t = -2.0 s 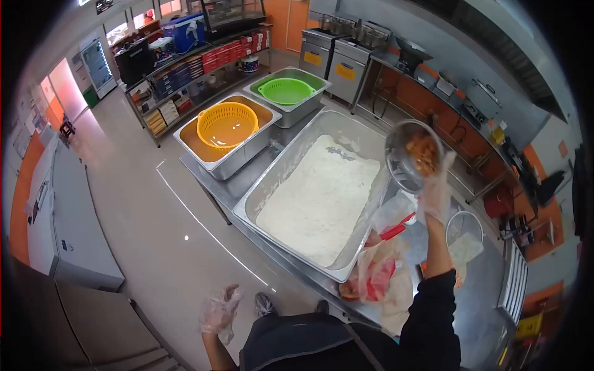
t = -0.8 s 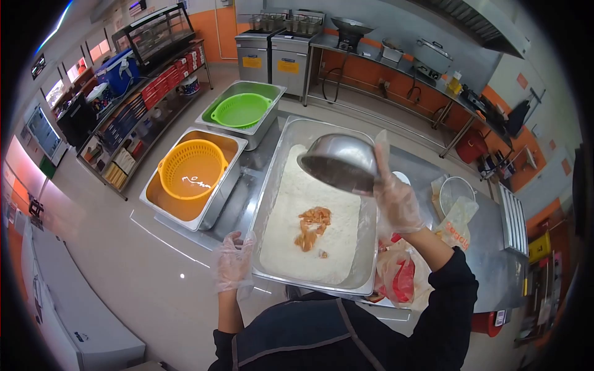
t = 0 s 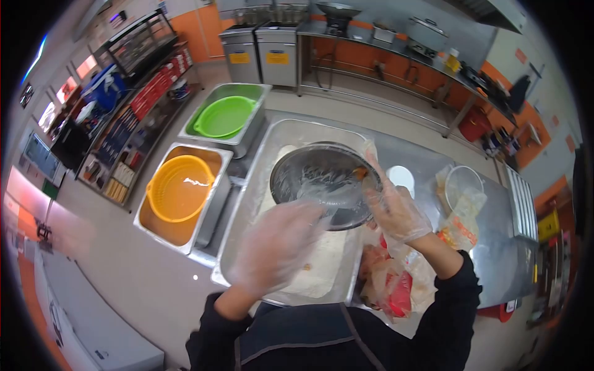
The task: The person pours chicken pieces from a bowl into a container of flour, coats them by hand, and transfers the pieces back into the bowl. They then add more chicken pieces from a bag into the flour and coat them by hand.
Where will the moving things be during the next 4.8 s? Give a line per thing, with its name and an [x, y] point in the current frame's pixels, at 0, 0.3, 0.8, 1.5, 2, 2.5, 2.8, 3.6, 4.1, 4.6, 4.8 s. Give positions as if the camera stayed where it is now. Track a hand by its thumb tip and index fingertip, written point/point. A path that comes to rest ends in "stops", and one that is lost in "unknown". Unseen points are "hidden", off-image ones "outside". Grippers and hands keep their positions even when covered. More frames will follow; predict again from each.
stainless steel bowl: [326, 184] [283, 197] [419, 142] [411, 168] [409, 169] stops
left hand: [319, 233]/[317, 212] [313, 221]/[315, 208] [286, 240]/[284, 235] [287, 240]/[280, 240] [260, 187]/[264, 182] [259, 187]/[262, 181] [264, 189]/[265, 185] [264, 191]/[264, 187] [293, 229]/[288, 221] [296, 227]/[297, 229] [258, 183]/[260, 183]
right hand: [373, 195]/[375, 157] [331, 203]/[328, 157] [438, 167]/[442, 168] [421, 187]/[415, 191] [340, 137]/[346, 133] [303, 207]/[305, 204] [300, 222]/[307, 217] [267, 238]/[276, 216] [305, 195]/[319, 189] [307, 193]/[306, 187] [329, 191]/[333, 191]

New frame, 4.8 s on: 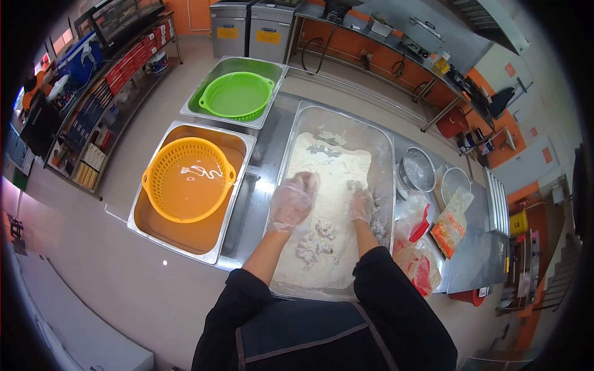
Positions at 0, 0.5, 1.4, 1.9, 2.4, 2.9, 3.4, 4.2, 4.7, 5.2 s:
left hand: [312, 181]/[309, 180] [307, 182]/[305, 174] [289, 164]/[285, 157] [291, 165]/[286, 158] [287, 167]/[278, 157] [291, 169]/[284, 160] [295, 168]/[288, 159] [293, 172]/[286, 163] [295, 170]/[288, 160] [297, 169]/[291, 158]
right hand: [354, 186]/[355, 186] [294, 252]/[290, 236] [320, 193]/[320, 179] [336, 235]/[334, 222] [300, 255]/[303, 241] [311, 246]/[314, 237] [352, 177]/[355, 176] [317, 242]/[314, 236] [302, 265]/[293, 255] [321, 235]/[307, 231]

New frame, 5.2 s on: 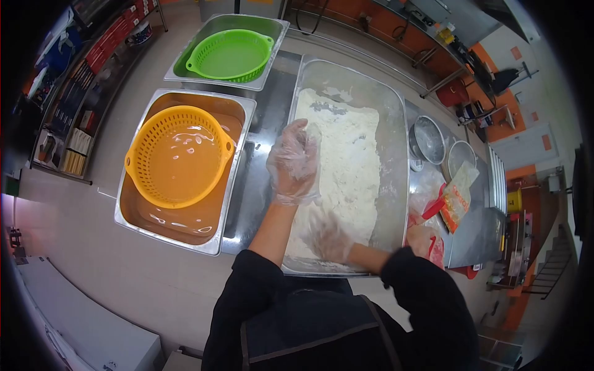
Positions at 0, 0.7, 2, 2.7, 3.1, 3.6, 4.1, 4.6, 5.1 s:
batch of chicken pieces: hidden hidden [325, 229] [346, 232] [335, 235] [325, 238] [333, 232] [341, 226] hidden
left hand: [310, 138]/[301, 124] [326, 152]/[316, 140] [305, 226]/[299, 223] [309, 218]/[303, 210] [326, 211]/[323, 212] [319, 198]/[315, 190] [334, 229]/[331, 229] [313, 206]/[308, 202] [302, 185]/[297, 169]
right hand: [331, 210]/[315, 205] [343, 235]/[341, 224] [327, 202]/[328, 193] [354, 224]/[347, 215] [322, 208]/[319, 199] [324, 222]/[319, 206] [310, 226]/[304, 224] [354, 209]/[353, 198] [304, 215]/[310, 197]

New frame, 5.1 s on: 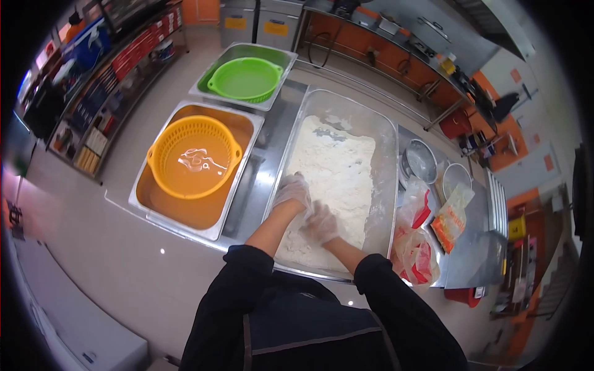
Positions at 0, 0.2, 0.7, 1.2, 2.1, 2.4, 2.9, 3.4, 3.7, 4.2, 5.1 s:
stainless steel bowl: [421, 161] [421, 161] [421, 161] [421, 161] [421, 161] [421, 161] [421, 161] [421, 161] [421, 161] [430, 146] [374, 162]
left hand: [300, 195]/[296, 181] [299, 202]/[296, 190] [302, 199]/[300, 193] [313, 246]/[311, 243] [302, 195]/[303, 184] [294, 232]/[292, 232] [313, 199]/[312, 193] [329, 160]/[330, 174] [332, 165]/[329, 178] [339, 155]/[343, 172] [340, 178]/[338, 172]
right hand: [300, 223]/[307, 208] [318, 206]/[330, 201] [312, 221]/[305, 216] [316, 247]/[318, 242] [302, 211]/[302, 208] [326, 217]/[325, 212] [337, 230]/[333, 216] [444, 184]/[446, 167] [455, 167]/[451, 171] [429, 170]/[428, 175] [412, 182]/[418, 192]

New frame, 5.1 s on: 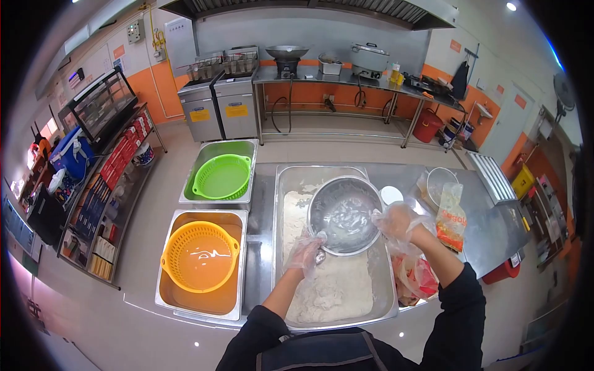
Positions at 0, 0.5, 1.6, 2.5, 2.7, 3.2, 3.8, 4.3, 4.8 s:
stainless steel bowl: [346, 215] [306, 202] [307, 203] [304, 203] [305, 204] [304, 205] [313, 213] [312, 216] [306, 208]
batch of chicken pieces: [326, 299] [326, 299] [326, 299] [326, 299] [326, 299] [326, 299] [326, 299] [314, 225] [307, 217]
left hand: [322, 240]/[320, 235] [296, 228]/[290, 229] [298, 226]/[279, 215] [296, 226]/[276, 211] [297, 228]/[277, 212] [297, 227]/[278, 213] [303, 231]/[290, 216] [299, 233]/[284, 216] [295, 230]/[279, 213]
right hand: [379, 220]/[389, 224] [326, 298]/[320, 267] [339, 270]/[337, 250] [355, 233]/[356, 230] [337, 245]/[333, 240] [334, 250]/[333, 235] [352, 252]/[354, 239] [340, 242]/[341, 234] [333, 245]/[330, 240]

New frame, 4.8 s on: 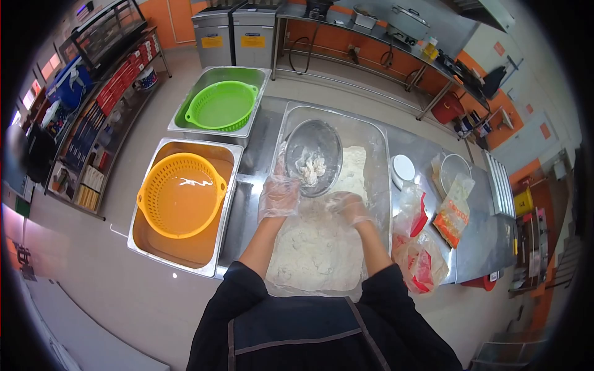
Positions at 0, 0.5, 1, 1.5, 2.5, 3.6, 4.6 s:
stainless steel bowl: [313, 158] [314, 160] [319, 165] [319, 173] [310, 159] [313, 166] [312, 167]
batch of chicken pieces: [311, 167] [306, 170] [304, 175] [307, 180] [294, 167] [298, 176] [294, 177]
left hand: [295, 181]/[280, 157] [294, 183]/[294, 170] [301, 191]/[294, 178] [305, 189]/[297, 168] [295, 180]/[279, 159] [298, 184]/[285, 160] [298, 184]/[286, 163]
right hand: [334, 207]/[331, 199] [348, 210]/[350, 203] [355, 222]/[357, 211] [367, 165]/[362, 159] [336, 202]/[335, 194] [355, 197]/[356, 196] [301, 238]/[303, 232]

